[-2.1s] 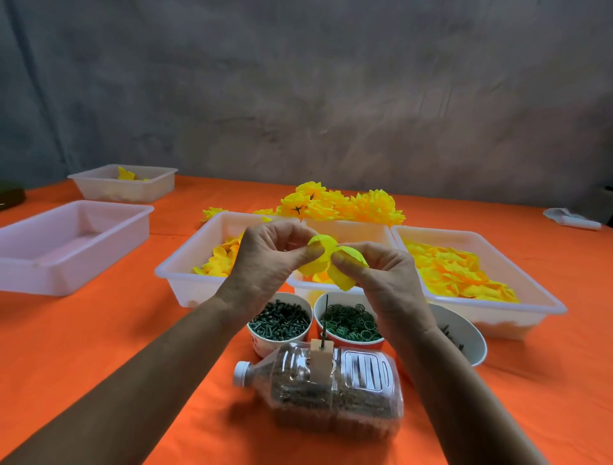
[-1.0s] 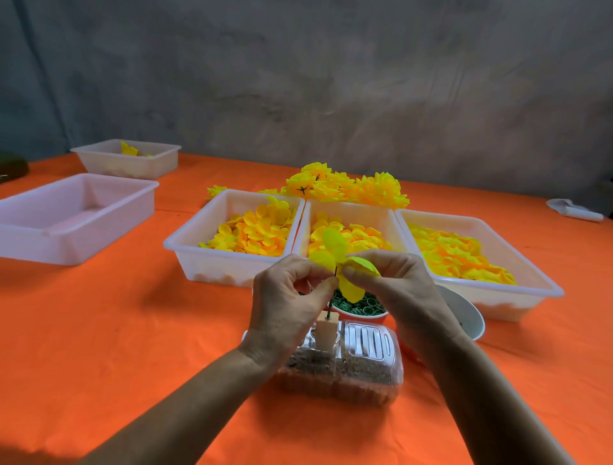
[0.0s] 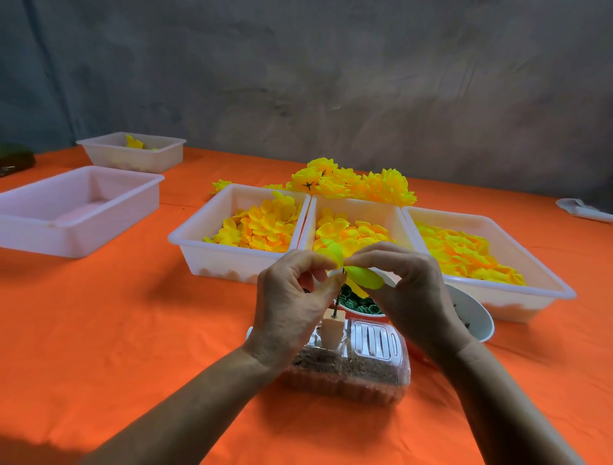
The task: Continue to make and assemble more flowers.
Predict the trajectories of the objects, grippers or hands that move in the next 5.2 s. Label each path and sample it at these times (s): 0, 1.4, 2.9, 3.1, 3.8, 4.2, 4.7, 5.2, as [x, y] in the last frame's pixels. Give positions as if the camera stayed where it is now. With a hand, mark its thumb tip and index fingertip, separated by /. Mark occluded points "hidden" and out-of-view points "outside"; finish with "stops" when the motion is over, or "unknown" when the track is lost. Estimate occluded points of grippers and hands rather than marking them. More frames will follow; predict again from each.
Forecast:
small yellow fabric petal layer: [349, 270] [342, 304] [340, 316] stops
small green plastic ring: hidden hidden hidden hidden hidden hidden [353, 283] [362, 261]
left hand: [345, 273]/[339, 266] [328, 292]/[330, 287] [344, 299]/[340, 299] stops
right hand: [344, 272]/[340, 261] [344, 297]/[343, 293] [391, 279]/[377, 271] [370, 284]/[359, 282] [352, 305]/[360, 309] [350, 305]/[344, 306] [352, 287]/[351, 273] [367, 267]/[357, 257]

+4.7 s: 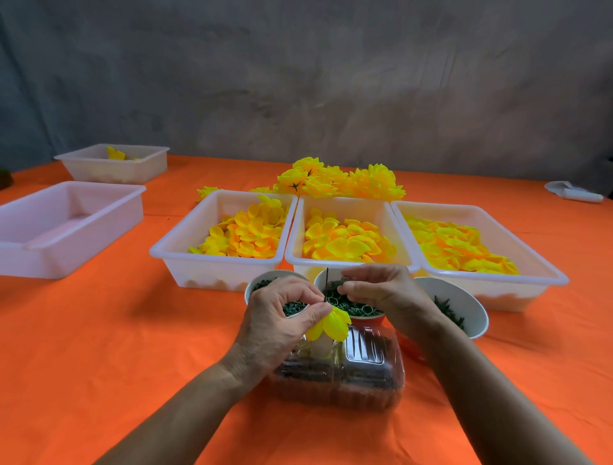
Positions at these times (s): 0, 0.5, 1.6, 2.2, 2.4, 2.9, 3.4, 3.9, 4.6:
small green plastic ring: [341, 287] [346, 265] [322, 271] [323, 274] [324, 274] [326, 280] [324, 293] [324, 299] [324, 301]
left hand: [328, 305]/[324, 308] [328, 305]/[323, 307] [331, 304]/[325, 306] [330, 304]/[326, 307] [329, 304]/[324, 307] [329, 305]/[324, 303] [330, 302]/[325, 304] [318, 293]/[318, 294] [323, 299]/[322, 297]
right hand: [340, 291]/[339, 276] [351, 271]/[341, 260] [324, 282]/[319, 267] [324, 284]/[321, 270] [324, 284]/[323, 271] [328, 284]/[320, 275] [327, 300]/[320, 285] [326, 307]/[321, 289] [327, 308]/[322, 301]

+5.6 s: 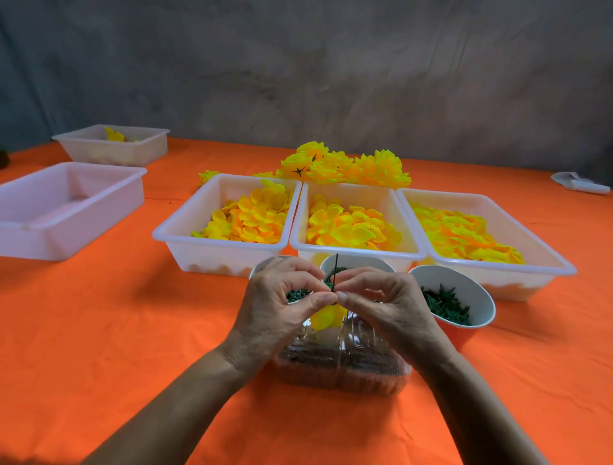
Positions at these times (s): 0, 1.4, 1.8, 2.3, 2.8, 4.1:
yellow fabric petal layer: hidden [351, 229] [360, 220] [364, 207] [366, 205] [339, 252]
right hand: [334, 296]/[331, 295] [363, 229]/[363, 227] [369, 210]/[379, 199] [384, 198]/[379, 216] [375, 204]/[371, 204] [339, 261]/[346, 247]

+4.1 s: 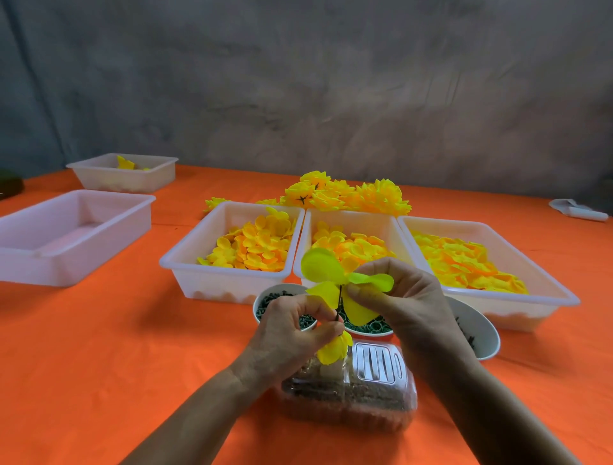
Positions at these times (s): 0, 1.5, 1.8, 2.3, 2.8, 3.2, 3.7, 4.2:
yellow fabric petal layer: [343, 285] [332, 300] [332, 297] [342, 283] [341, 284] [338, 296] [333, 298] [340, 304]
left hand: [343, 323]/[341, 323] [346, 325]/[344, 324] [343, 325]/[338, 324] [344, 323]/[343, 322] [342, 324]/[343, 322] [343, 327]/[346, 327] [340, 321]/[339, 305] [318, 289]/[319, 279]
right hand: [343, 294]/[350, 280] [357, 279]/[348, 286] [357, 282]/[344, 291] [344, 284]/[336, 278] [345, 284]/[337, 275] [352, 300]/[338, 285] [350, 304]/[335, 290] [361, 310]/[344, 292]

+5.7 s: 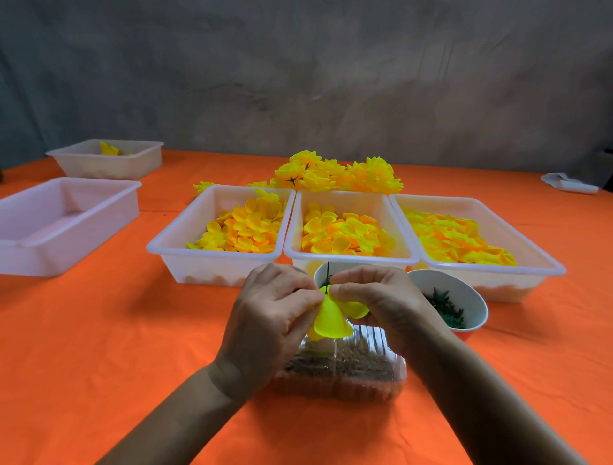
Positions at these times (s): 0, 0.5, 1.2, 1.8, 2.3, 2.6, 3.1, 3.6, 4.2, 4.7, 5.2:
yellow fabric petal layer: [334, 312] [335, 321] [335, 322] [328, 316] [330, 314] [331, 316] [333, 319] [324, 328] stops
yellow fabric petal layer: hidden hidden hidden hidden hidden [360, 231] [353, 221] [340, 236] [333, 253] [329, 257] [328, 268]
left hand: [320, 294]/[318, 292] [318, 304]/[318, 307] [340, 294]/[332, 292] [339, 299]/[329, 301] [339, 298]/[326, 302] [339, 298]/[326, 301] [341, 300]/[329, 303] [296, 235]/[305, 235] [328, 241]/[324, 231] [327, 250]/[322, 236] [326, 265]/[325, 254]
right hand: [325, 290]/[328, 284] [325, 299]/[328, 291] [326, 302]/[327, 289] [357, 240]/[356, 243] [364, 237]/[362, 249] [365, 230]/[366, 222] [378, 227]/[375, 208] [366, 244]/[358, 224] [334, 252]/[323, 233] [327, 255]/[321, 242] [325, 264]/[321, 248]

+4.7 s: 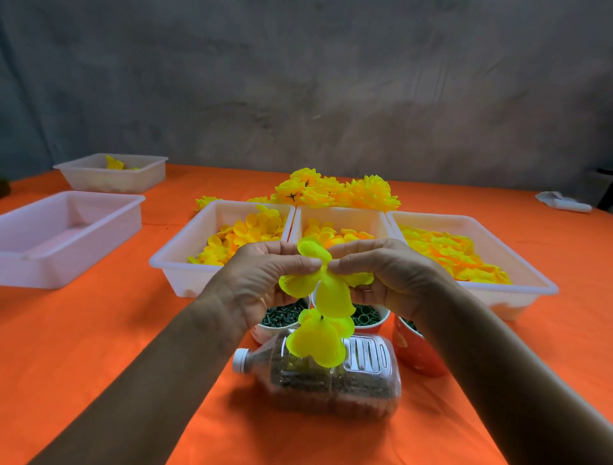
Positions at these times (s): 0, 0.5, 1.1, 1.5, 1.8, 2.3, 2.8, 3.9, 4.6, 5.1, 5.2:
yellow fabric petal layer: [326, 274] [325, 285] [325, 287] [324, 293] [324, 295] [323, 308] [323, 317] [322, 321] [323, 323] [325, 329] [326, 330]
left hand: [324, 268]/[320, 254] [322, 283]/[322, 271] [323, 282]/[323, 270] [323, 291]/[328, 277] [322, 289]/[324, 278] [320, 300]/[323, 288] [318, 307]/[319, 291] [318, 316]/[317, 291] [316, 317]/[315, 300] [335, 315]/[335, 308] [346, 325]/[337, 310]
right hand: [324, 273]/[318, 259] [322, 281]/[319, 266] [322, 280]/[318, 268] [322, 287]/[316, 274] [322, 291]/[318, 278] [324, 307]/[322, 289] [322, 315]/[319, 295] [325, 317]/[325, 298] [327, 322]/[328, 307] [327, 327]/[330, 321] [328, 325]/[332, 320]

